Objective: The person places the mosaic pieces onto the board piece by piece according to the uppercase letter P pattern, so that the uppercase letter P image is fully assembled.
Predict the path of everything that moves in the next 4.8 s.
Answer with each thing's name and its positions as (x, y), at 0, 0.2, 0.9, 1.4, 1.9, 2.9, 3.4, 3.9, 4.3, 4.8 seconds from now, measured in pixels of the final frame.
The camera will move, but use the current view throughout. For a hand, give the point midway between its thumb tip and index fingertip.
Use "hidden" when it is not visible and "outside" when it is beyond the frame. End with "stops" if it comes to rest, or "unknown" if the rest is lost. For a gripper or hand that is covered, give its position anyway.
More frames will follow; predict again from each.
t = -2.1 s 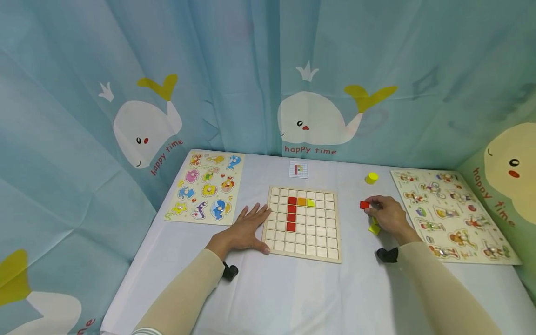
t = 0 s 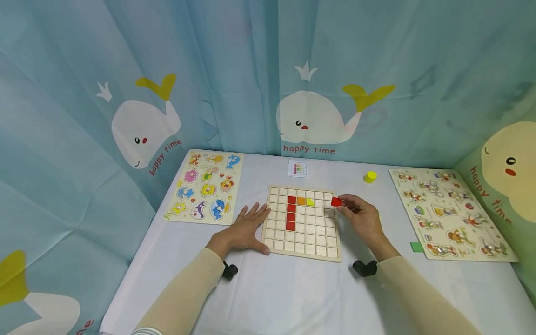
red square tile: (337, 202) (328, 206) (299, 225) (292, 233) stops
right hand: (349, 203) (341, 207) (313, 227) (305, 234) (304, 235) (304, 234) (309, 228) (342, 218) (384, 222) (430, 238)

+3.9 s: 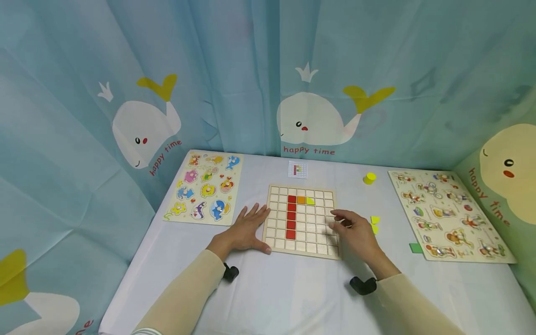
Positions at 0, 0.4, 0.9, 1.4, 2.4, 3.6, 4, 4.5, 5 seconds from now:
green square tile: (416, 248) (416, 248) (416, 248) (416, 247) (397, 237) (394, 223) (383, 218) (364, 213) (341, 207)
right hand: (342, 219) (384, 223) (429, 239) (428, 246) (408, 238) (408, 224) (397, 219) (378, 214) (355, 208)

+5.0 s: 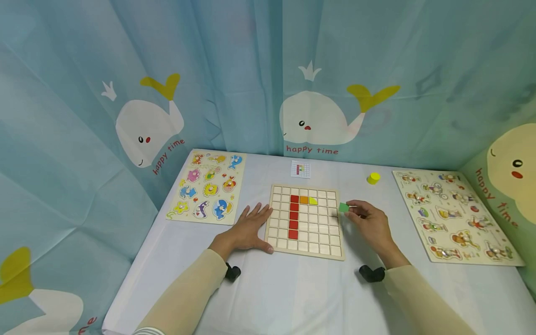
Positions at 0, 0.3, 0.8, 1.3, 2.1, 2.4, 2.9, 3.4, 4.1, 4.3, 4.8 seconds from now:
green square tile: (343, 207) (330, 207) (314, 211) (307, 214) stops
right hand: (358, 208) (344, 208) (328, 212) (320, 215) stops

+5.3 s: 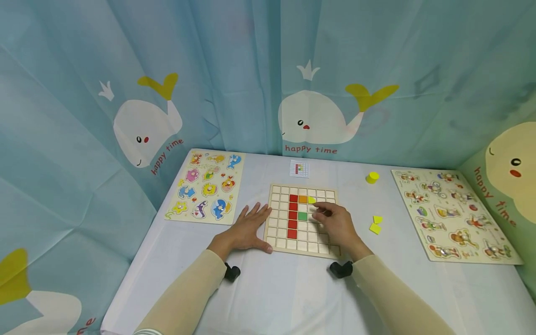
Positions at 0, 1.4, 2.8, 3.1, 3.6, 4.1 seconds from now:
yellow quarter-circle tile: (378, 220) (377, 216) (376, 212) (368, 209) (340, 206) (321, 209)
right hand: (325, 210) (391, 216) (387, 214) (379, 210) (352, 207) (333, 209)

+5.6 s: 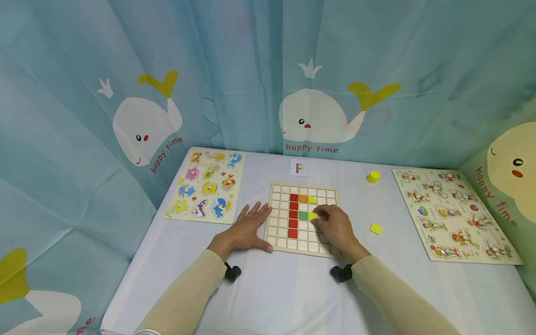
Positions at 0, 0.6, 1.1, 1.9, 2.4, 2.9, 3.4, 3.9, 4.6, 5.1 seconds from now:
yellow square tile: (376, 228) (376, 228) (376, 228) (376, 228) (376, 227) (380, 224) (375, 220) (361, 211) (323, 202) (315, 206)
right hand: (325, 217) (331, 210) (362, 208) (389, 231) (391, 230) (395, 227) (390, 221) (375, 212) (338, 202) (328, 205)

